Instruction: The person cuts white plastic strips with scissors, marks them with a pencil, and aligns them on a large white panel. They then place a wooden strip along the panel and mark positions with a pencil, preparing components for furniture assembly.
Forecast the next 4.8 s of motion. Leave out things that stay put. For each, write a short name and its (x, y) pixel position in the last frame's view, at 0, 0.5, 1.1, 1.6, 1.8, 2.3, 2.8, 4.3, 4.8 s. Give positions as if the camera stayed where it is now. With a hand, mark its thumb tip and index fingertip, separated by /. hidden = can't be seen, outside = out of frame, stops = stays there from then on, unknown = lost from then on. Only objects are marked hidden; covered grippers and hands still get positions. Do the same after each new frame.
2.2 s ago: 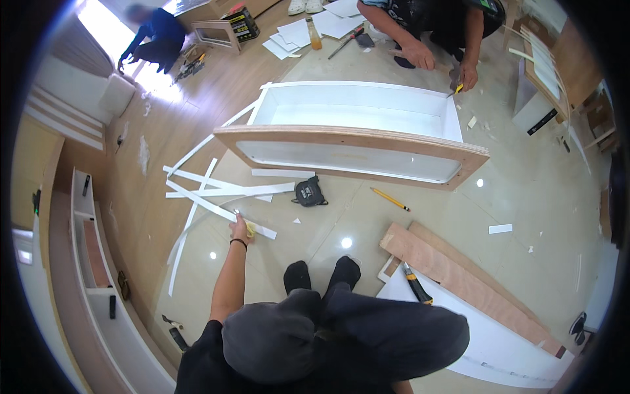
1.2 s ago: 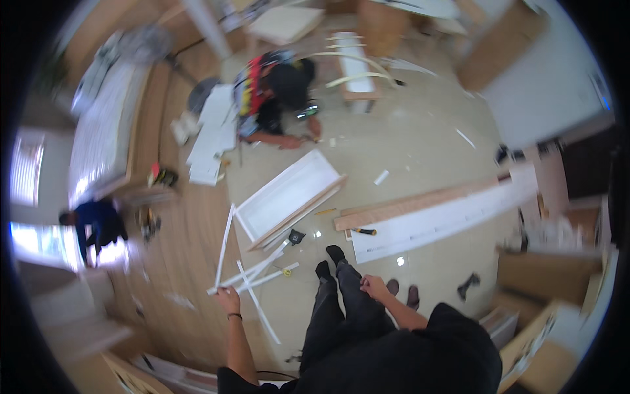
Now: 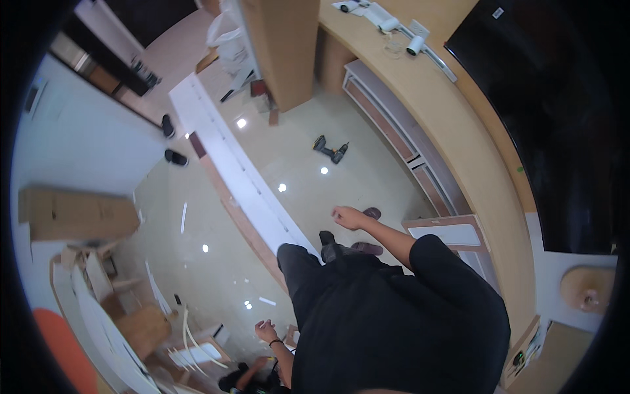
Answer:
L-shaped white laminate sheet: hidden hidden hidden (278, 8) (278, 8) (291, 23) outside (181, 5) (184, 23)
left hand: (269, 322)/(263, 321) (186, 223)/(183, 222) (173, 144)/(173, 149) (166, 123)/(168, 125) (151, 85)/(153, 87) (155, 127)/(155, 132) (160, 99)/(160, 103) (173, 1)/(182, 1) (182, 16)/(186, 19)
right hand: (335, 220)/(333, 215) (331, 203)/(334, 206) (257, 108)/(264, 111) (230, 46)/(234, 45) (253, 35)/(257, 35) (301, 27)/(299, 33) outside/(256, 1) (197, 34)/(210, 36) (194, 49)/(205, 55)

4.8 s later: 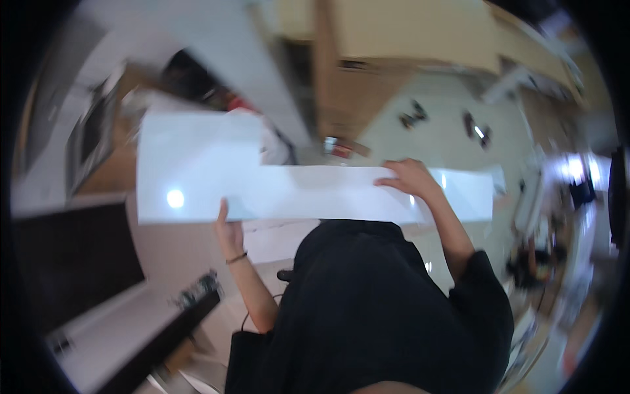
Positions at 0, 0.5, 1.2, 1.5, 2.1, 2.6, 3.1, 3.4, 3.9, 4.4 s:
L-shaped white laminate sheet: (290, 192) (400, 241) (427, 220) (477, 196) (490, 229) (466, 246) (455, 245) stops
long white panel with printed logos: (281, 239) (281, 239) (281, 239) (281, 239) (281, 239) (453, 192) (451, 189) (435, 195) (427, 197) (422, 199)
left hand: (221, 201)/(227, 195) (294, 224)/(297, 223) (401, 158)/(400, 159) (472, 163)/(469, 162) (479, 167)/(476, 165) (461, 181)/(462, 171) (469, 174)/(467, 173) (473, 173)/(472, 173) (477, 174)/(480, 172) (453, 213)/(455, 221)
right hand: (376, 184)/(386, 172) (413, 230)/(415, 233) (449, 256)/(439, 260) (490, 223)/(480, 221) (486, 234)/(489, 240) (463, 248)/(465, 254) (446, 212)/(446, 218) (391, 194)/(380, 183) (399, 196)/(397, 194) (409, 195)/(403, 196)

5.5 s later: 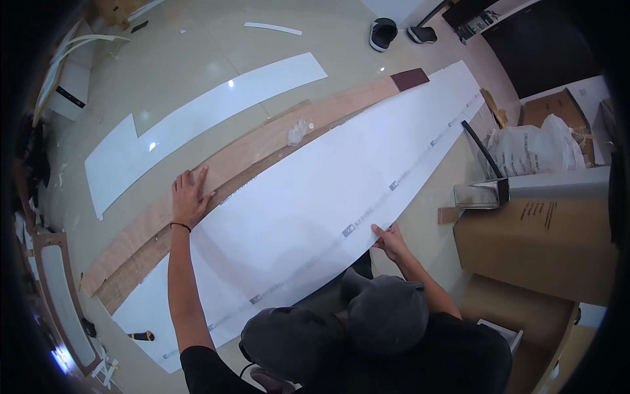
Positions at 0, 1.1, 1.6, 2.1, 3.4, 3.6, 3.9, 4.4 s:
yellow-handled scissors: (110, 360) (110, 360) (110, 360) (110, 360) (110, 360) (112, 363) (136, 378) (147, 385)
long white panel with printed logos: (310, 202) (261, 243) (261, 245) (223, 248) stops
left hand: (212, 195)/(205, 167) (233, 332)/(234, 336) (211, 346)/(210, 350) (189, 347)/(190, 352) (166, 338)/(166, 349) stops
right hand: (372, 226)/(378, 219) (323, 153)/(327, 137) (315, 184)/(324, 149) (239, 191)/(228, 170) (120, 347)/(114, 346) (122, 358)/(115, 362) (142, 369)/(137, 373) (118, 368)/(115, 364)

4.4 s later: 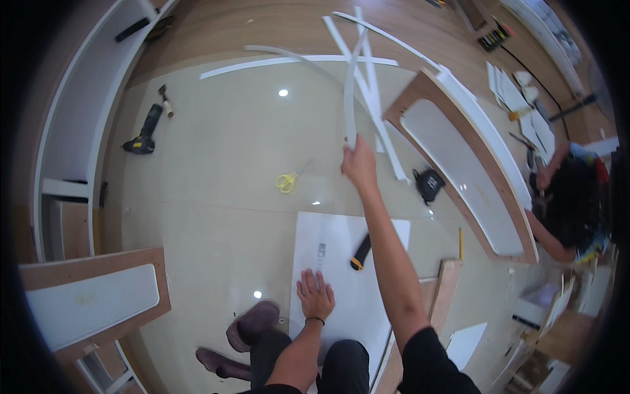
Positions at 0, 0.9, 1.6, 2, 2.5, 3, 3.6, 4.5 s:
L-shaped white laminate sheet: (467, 345) (467, 345) (429, 391) (382, 372) (341, 342) (309, 352) (309, 357) (324, 352)
long narrow white plastic strip: (349, 89) (348, 368) (348, 368) (348, 368) (348, 368) (348, 368) (348, 368) (353, 387)
left hand: (328, 286)/(318, 272) (311, 228)/(293, 212) (390, 358)/(398, 347) outside/(409, 387) (349, 384)/(347, 374) (320, 383)/(315, 373) (322, 393)/(326, 384) (354, 359)/(354, 350)
right hand: (344, 146)/(350, 141) outside (420, 393)/(428, 390) outside outside outside/(365, 390) outside/(363, 388) outside

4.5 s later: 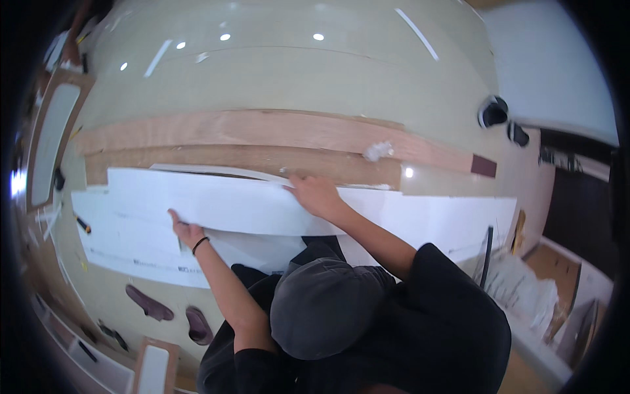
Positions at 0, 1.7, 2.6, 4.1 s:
L-shaped white laminate sheet: (241, 205) (195, 178) (203, 175) (216, 179)
long narrow white plastic strip: (271, 177) (192, 156) (189, 158) (193, 164)
left hand: (168, 209)/(175, 200) (120, 165)/(111, 169) (124, 161)/(114, 161) (123, 167)/(114, 166)
right hand: (288, 191)/(296, 183) (216, 166)/(206, 155) (228, 165)/(218, 156) (343, 168)/(345, 157)

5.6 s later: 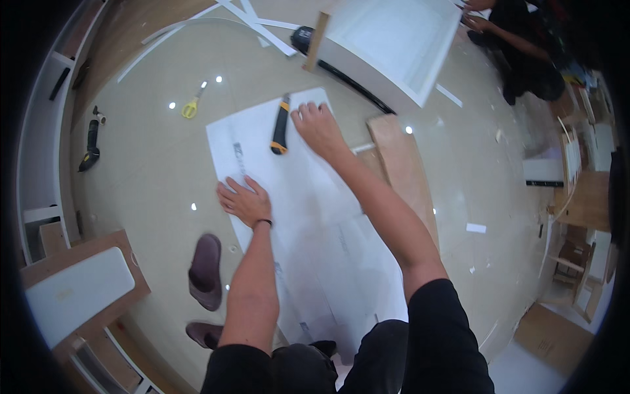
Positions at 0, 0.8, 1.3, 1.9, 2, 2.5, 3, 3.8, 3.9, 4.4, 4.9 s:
L-shaped white laminate sheet: (369, 266) (369, 266) (369, 266) (369, 266) (369, 266) (359, 273) (363, 274) (361, 284) (361, 291) (371, 300) (361, 285)
long narrow white plastic strip: hidden hidden (442, 326) (400, 308) (397, 301) (404, 298) (404, 296) (400, 315) (403, 322) (408, 339) (401, 322)
yellow pencil: hidden (247, 79) (420, 311) (413, 365) (410, 361) (409, 361) (407, 361) (406, 358) (406, 359) (410, 372) (409, 365)
left hand: (246, 178)/(226, 179) (248, 185)/(228, 183) (226, 153)/(206, 161) (310, 156)/(308, 145) (323, 172)/(319, 161) (372, 192)/(365, 178) (375, 199)/(371, 186) (391, 350)/(405, 346) (392, 350)/(405, 348) (401, 352)/(408, 350) (400, 353)/(406, 351)
right hand: (302, 122)/(302, 118) (229, 124)/(226, 119) (464, 278)/(462, 266) (412, 360)/(414, 359) (410, 357)/(415, 356) (408, 353)/(413, 356) (406, 354)/(412, 355) (402, 351)/(410, 351) (402, 351)/(409, 352) (406, 363)/(412, 362) (406, 358)/(411, 355)

